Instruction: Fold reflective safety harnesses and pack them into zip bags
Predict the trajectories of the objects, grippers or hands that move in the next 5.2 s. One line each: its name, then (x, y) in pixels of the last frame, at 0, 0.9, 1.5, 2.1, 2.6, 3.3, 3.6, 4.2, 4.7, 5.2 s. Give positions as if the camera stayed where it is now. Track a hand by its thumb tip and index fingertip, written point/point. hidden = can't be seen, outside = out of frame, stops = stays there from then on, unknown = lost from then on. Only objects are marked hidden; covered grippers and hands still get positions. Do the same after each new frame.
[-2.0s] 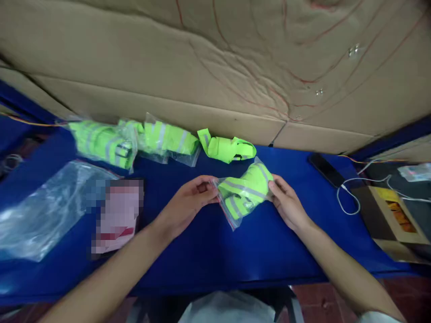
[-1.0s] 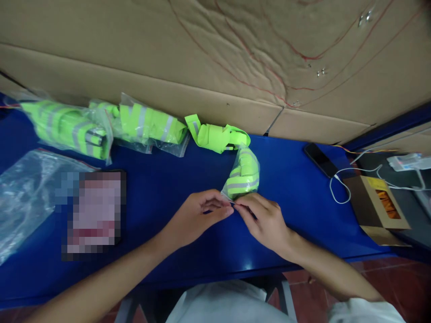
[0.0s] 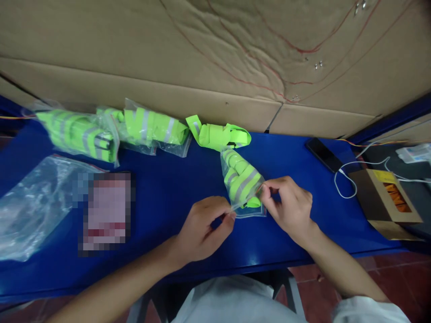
small clear zip bag: (242, 184) (230, 191) (231, 195) (233, 202) (234, 188) (193, 151) (194, 160) (177, 165) stops
neon green reflective harness: (242, 180) (228, 191) (230, 195) (232, 199) (257, 183) (273, 164) (258, 175) (245, 184) (244, 195) (242, 196)
left hand: (232, 213)/(222, 227) (221, 198)/(228, 172) (222, 203)/(234, 189) (226, 208)/(242, 203) (216, 193)/(225, 175) (194, 166)/(172, 130) (207, 183)/(219, 166) (228, 187)/(225, 162) unknown
right hand: (263, 189)/(263, 191) (254, 188)/(260, 187) (241, 204)/(238, 197) (232, 220)/(233, 200) (272, 176)/(272, 179) (289, 159)/(305, 136) (282, 164)/(277, 153) (292, 186)/(286, 143) (258, 209)/(246, 194) (278, 178)/(272, 170)

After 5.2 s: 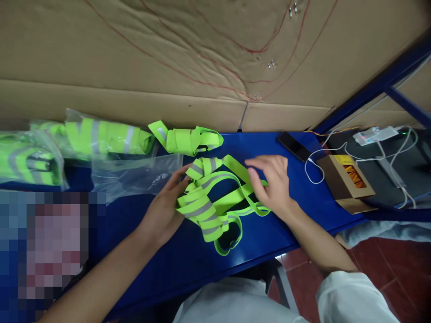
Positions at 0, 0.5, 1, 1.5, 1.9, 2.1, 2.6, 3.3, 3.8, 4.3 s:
neon green reflective harness: (215, 199) (230, 186) (228, 188) (229, 195) (233, 193) (227, 191) (233, 191) (227, 190) (225, 182) (225, 188)
left hand: (192, 177)/(195, 167) (203, 183)/(195, 165) (219, 199)/(212, 183) (216, 197)/(208, 177) (226, 232)/(218, 178) (218, 215)/(208, 176) (211, 197)/(204, 183) (189, 194)/(184, 185) (145, 180)/(130, 171) (156, 173)/(155, 163)
right hand: (248, 175)/(242, 168) (228, 194)/(228, 179) (224, 206)/(213, 181) (228, 196)/(226, 183) (224, 219)/(205, 205) (219, 218)/(211, 183) (230, 206)/(232, 196) (235, 193)/(245, 180) (280, 145)/(282, 146) (265, 156)/(267, 143)

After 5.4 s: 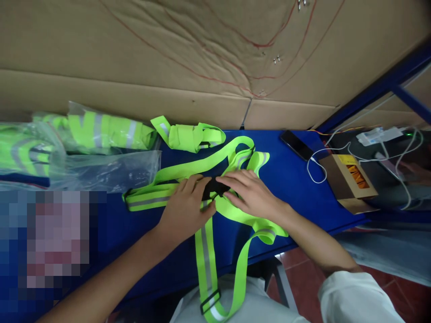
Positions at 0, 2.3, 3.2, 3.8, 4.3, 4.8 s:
neon green reflective harness: (219, 197) hidden hidden hidden (243, 190) (239, 204)

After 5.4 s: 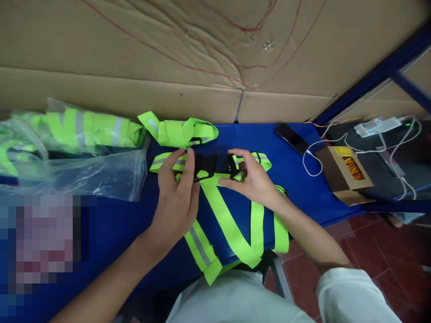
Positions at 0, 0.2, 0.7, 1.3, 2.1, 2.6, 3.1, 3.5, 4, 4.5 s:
small clear zip bag: (84, 174) (84, 174) (84, 174) (84, 174) (84, 174) (76, 164) (107, 199) stops
neon green reflective harness: (229, 199) (227, 201) (228, 202) (228, 209) (233, 207) (237, 202) (225, 175) (227, 177) (225, 186) (229, 190)
left hand: (197, 183)/(197, 150) (197, 183)/(196, 151) (197, 184)/(194, 153) (205, 191)/(216, 166) (171, 169)/(172, 153) (169, 181)/(165, 165) unknown
right hand: (219, 182)/(227, 153) (217, 186)/(232, 154) (214, 189)/(235, 157) (210, 195)/(227, 166) (271, 171)/(271, 158) (280, 156)/(279, 143) (286, 118)/(296, 100) (287, 114)/(287, 110) (266, 118)/(271, 114) (252, 116)/(258, 107)

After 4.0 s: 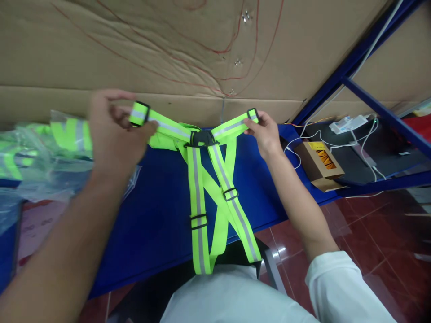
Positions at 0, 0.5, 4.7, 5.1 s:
neon green reflective harness: (210, 179) (215, 183) (236, 161) (240, 183)
left hand: (158, 131)/(133, 98) (196, 134)/(190, 114) (208, 173)/(210, 150) (236, 179)/(246, 173)
right hand: (242, 119)/(247, 116) (230, 118)/(235, 111) (254, 199)/(242, 178) (238, 235)/(228, 222)

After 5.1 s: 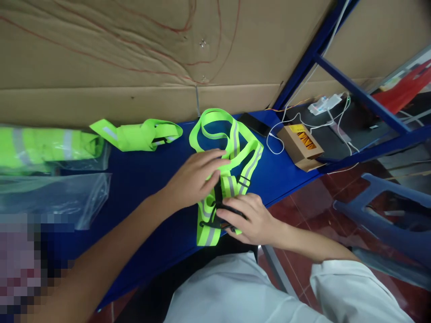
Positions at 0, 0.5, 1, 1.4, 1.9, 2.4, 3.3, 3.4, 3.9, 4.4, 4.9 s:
neon green reflective harness: (224, 175) (223, 167) (222, 171) (221, 167) (219, 160) (221, 165) (220, 165) (221, 165) (216, 166) stops
left hand: (219, 172)/(230, 164) (231, 168)/(233, 158) (241, 174)/(243, 165) (205, 137)/(210, 133) (198, 197)/(209, 190) (176, 176)/(182, 174) (247, 193)/(258, 191) (246, 199)/(248, 198) (226, 192)/(231, 185) (178, 216)/(216, 207) (221, 184)/(221, 188)
right hand: (228, 226)/(216, 216) (228, 212)/(216, 197) (227, 222)/(209, 211) (237, 206)/(222, 196) (238, 200)/(226, 190) (229, 221)/(228, 220) (227, 233)/(223, 232) (227, 233)/(222, 231) (224, 235)/(218, 230) (227, 231)/(212, 226) (224, 232)/(215, 227)

